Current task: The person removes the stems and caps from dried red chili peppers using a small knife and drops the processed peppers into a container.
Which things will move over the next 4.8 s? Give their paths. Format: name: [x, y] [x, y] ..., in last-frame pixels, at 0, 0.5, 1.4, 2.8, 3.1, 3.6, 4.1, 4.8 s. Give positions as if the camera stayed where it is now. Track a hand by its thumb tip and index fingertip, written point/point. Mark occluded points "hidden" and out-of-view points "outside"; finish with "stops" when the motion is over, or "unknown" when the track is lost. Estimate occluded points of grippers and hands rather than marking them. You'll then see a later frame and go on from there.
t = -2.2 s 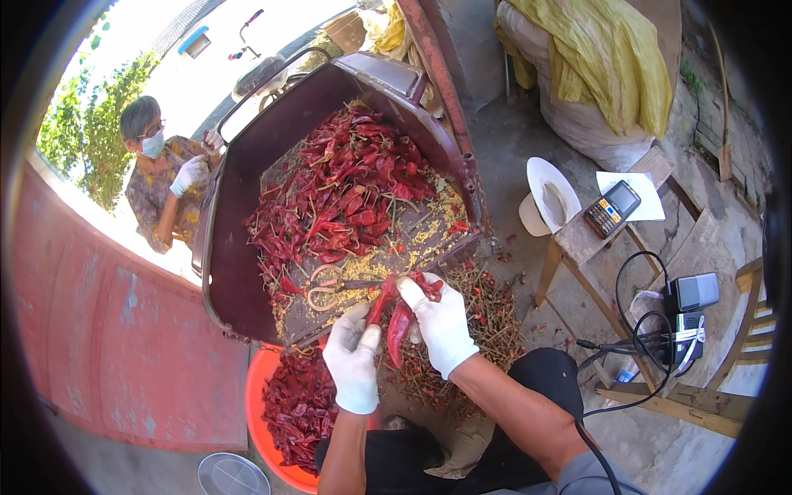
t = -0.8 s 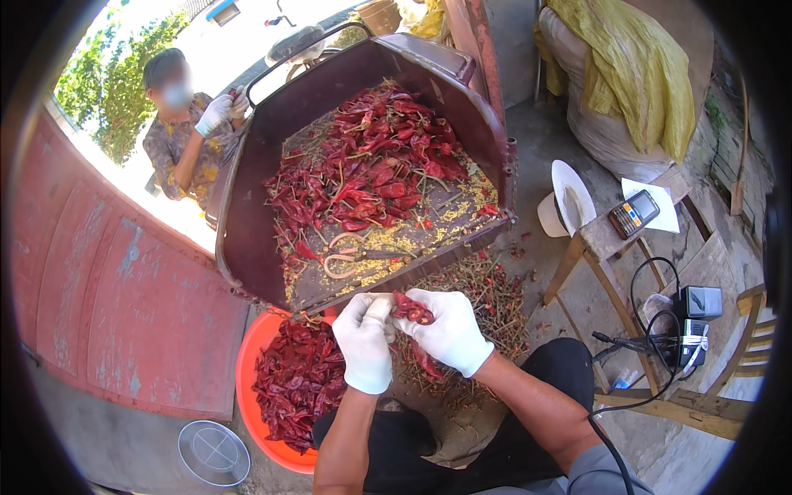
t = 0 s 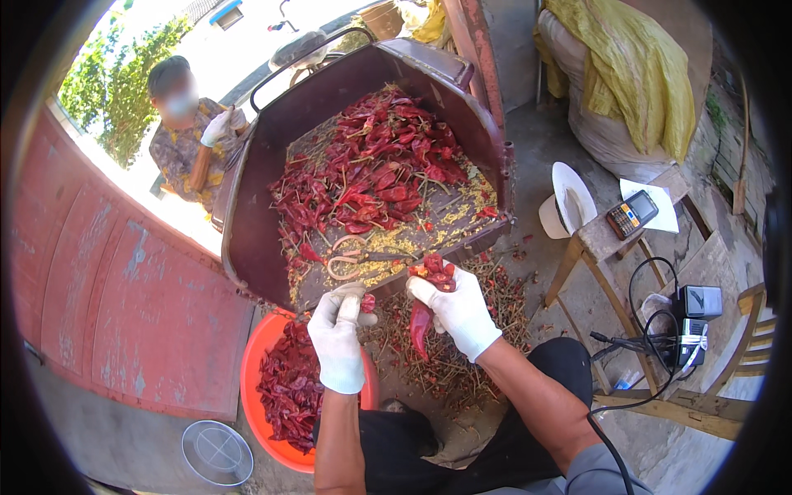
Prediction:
bunch of long dried red chilies: [428, 287] [347, 310] hidden hidden hidden hidden hidden hidden
small red chili piece with cap: [368, 303] [412, 401] [375, 307] [385, 321] [386, 313] [388, 319] [390, 325] [387, 325]
left hand: [354, 295]/[360, 294] [397, 387]/[405, 388] [375, 315]/[371, 299] [382, 327]/[384, 327] [381, 323]/[383, 315] [401, 340]/[396, 321] [392, 332]/[383, 322] [392, 330]/[388, 320]
right hand: [411, 282]/[414, 278] [353, 326]/[366, 281] [387, 314]/[386, 305] [397, 303]/[395, 313] [398, 299]/[397, 312] [396, 328]/[404, 322] [392, 306]/[392, 318] [387, 318]/[399, 314]

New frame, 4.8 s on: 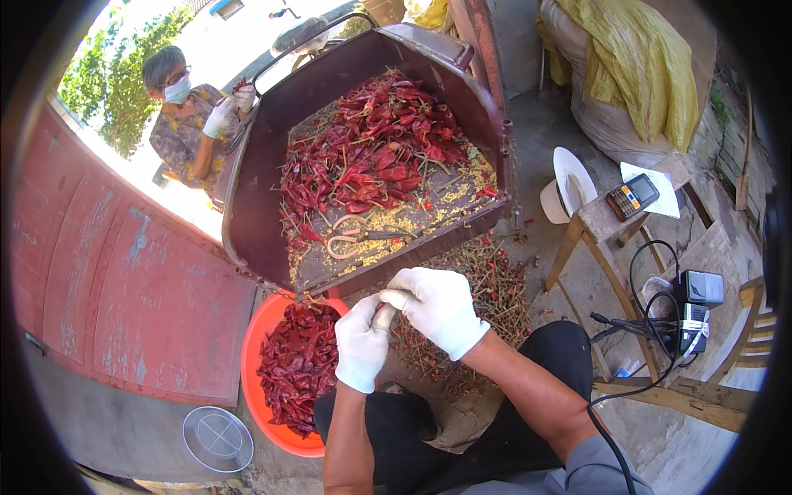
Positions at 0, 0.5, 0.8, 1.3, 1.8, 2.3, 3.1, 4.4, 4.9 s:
bunch of short dried red chilies: hidden hidden hidden hidden hidden hidden hidden [392, 274] [393, 251]
left hand: [391, 308]/[386, 298] [389, 306]/[398, 310] [383, 308]/[391, 313] [287, 347]/[285, 342] [379, 220]/[375, 205] [331, 211]/[335, 207] [365, 205]/[361, 189] [385, 266]/[382, 255] [357, 247]/[359, 243]
right hand: [386, 294]/[397, 291] [388, 289]/[398, 293] [392, 277]/[394, 294] [385, 321]/[394, 313] [382, 306]/[397, 310] [392, 280]/[397, 279] [388, 284]/[393, 288] [388, 281]/[396, 260] [368, 255]/[377, 248]

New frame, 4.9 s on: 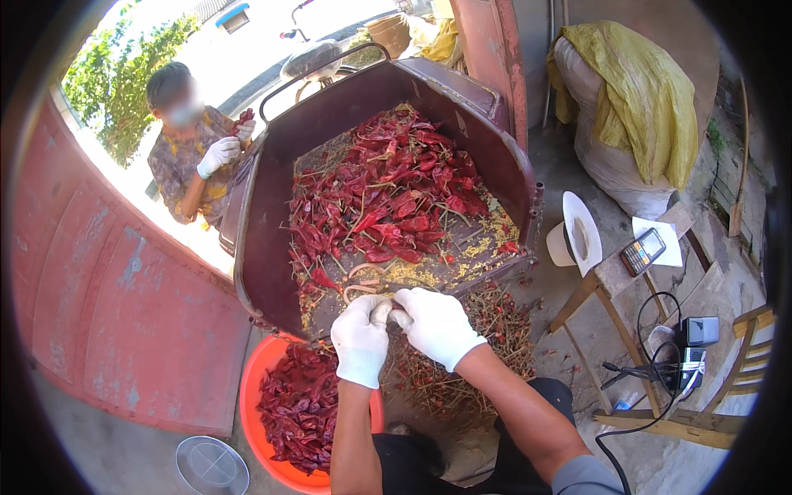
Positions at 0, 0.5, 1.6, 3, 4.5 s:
bunch of short dried red chilies: [422, 313] [424, 291] [459, 264] [435, 301] [442, 284]
left hand: [381, 304]/[382, 300] [373, 286]/[384, 294] [404, 268]/[407, 248] [416, 311]/[410, 299] [364, 302]/[368, 282]
right hand: [395, 314]/[403, 306] [429, 289]/[415, 297] [457, 269]/[449, 267] [432, 310]/[431, 289] [447, 292]/[435, 275]

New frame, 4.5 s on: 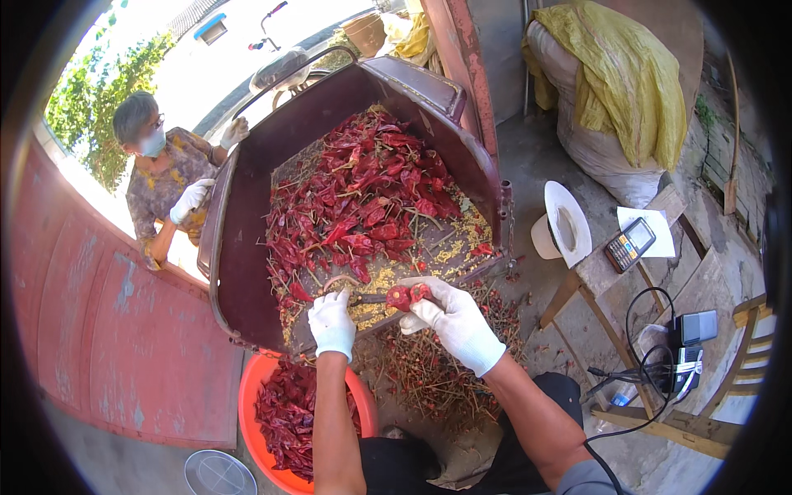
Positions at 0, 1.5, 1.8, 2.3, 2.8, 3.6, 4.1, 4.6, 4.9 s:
metal scissors with looped handles: [353, 298] [344, 328] [387, 336] [379, 345] [379, 353] [385, 357] [377, 353] [344, 350] [367, 346]
bunch of short dried red chilies: [407, 296] [416, 288] [418, 286] [413, 294] [413, 302] [413, 307] [415, 312] [396, 328] [398, 328]
left hand: [343, 311]/[346, 292] [363, 328]/[360, 312] [396, 351]/[385, 323] [386, 360]/[377, 335] [394, 368]/[386, 341] [408, 373]/[404, 353] [391, 359]/[383, 338] [374, 338]/[366, 324] [387, 339]/[380, 330]
right hand: [412, 304]/[401, 286] [425, 293]/[416, 277] [431, 291]/[419, 272] [433, 298]/[414, 280] [427, 303]/[417, 289] [413, 306]/[406, 304] [413, 308]/[407, 309] [397, 325]/[398, 319] [402, 333]/[399, 324]

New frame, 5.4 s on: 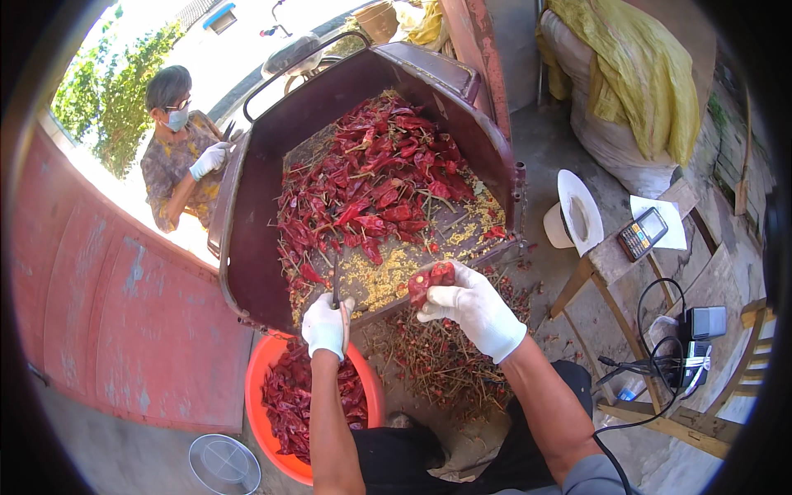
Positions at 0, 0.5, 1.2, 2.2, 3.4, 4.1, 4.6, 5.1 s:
bunch of short dried red chilies: [431, 282] [455, 271] [421, 272] [420, 320] [416, 308] [421, 307] [419, 317] [428, 306]
left hand: [346, 301]/[336, 301] [373, 262]/[366, 246] [407, 290]/[395, 273] [404, 314]/[399, 307] [373, 253]/[363, 247] [400, 312]/[398, 303] [402, 311]/[395, 305] [351, 288]/[360, 285]
right hand: [429, 286]/[422, 275] [428, 279]/[431, 279] [407, 287]/[417, 267] [402, 337]/[402, 330] [395, 314]/[398, 304] [410, 313]/[409, 291] [414, 317]/[411, 302] [416, 293]/[410, 290]

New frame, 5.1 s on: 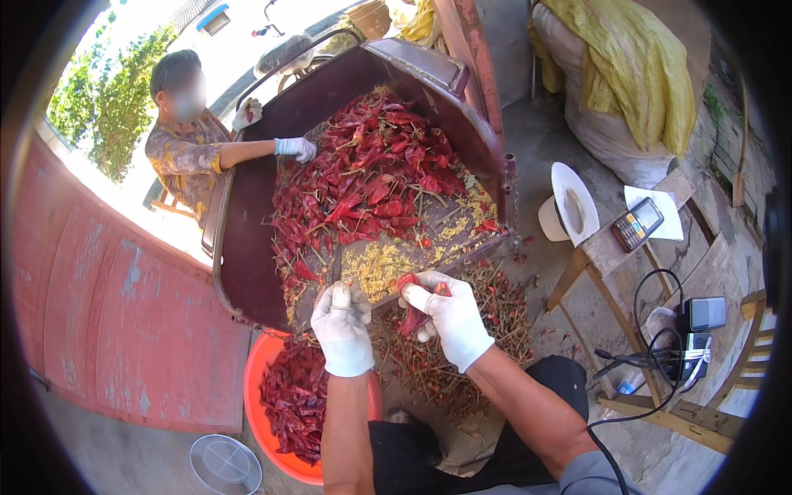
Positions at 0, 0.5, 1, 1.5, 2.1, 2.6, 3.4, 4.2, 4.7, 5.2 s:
bunch of short dried red chilies: [418, 301] [400, 313] [400, 310] [394, 313] [418, 285] [407, 301] [403, 322] [415, 299] [405, 317] [400, 319]
left hand: [342, 284]/[351, 281] [381, 239]/[384, 223] [371, 244]/[376, 224] [363, 238]/[376, 218] [380, 249]/[380, 246] [390, 314]/[387, 303] [385, 320]/[382, 311] [353, 307]/[361, 306] [380, 310]/[381, 308] [360, 295]/[377, 309]
right hand: [406, 287]/[400, 285] [381, 310]/[384, 315] [387, 309]/[383, 304] [380, 317]/[377, 309] [401, 287]/[407, 272] [395, 311]/[396, 284] [410, 321]/[401, 310] [392, 309]/[398, 291] [394, 320]/[392, 303] [383, 328]/[385, 308]

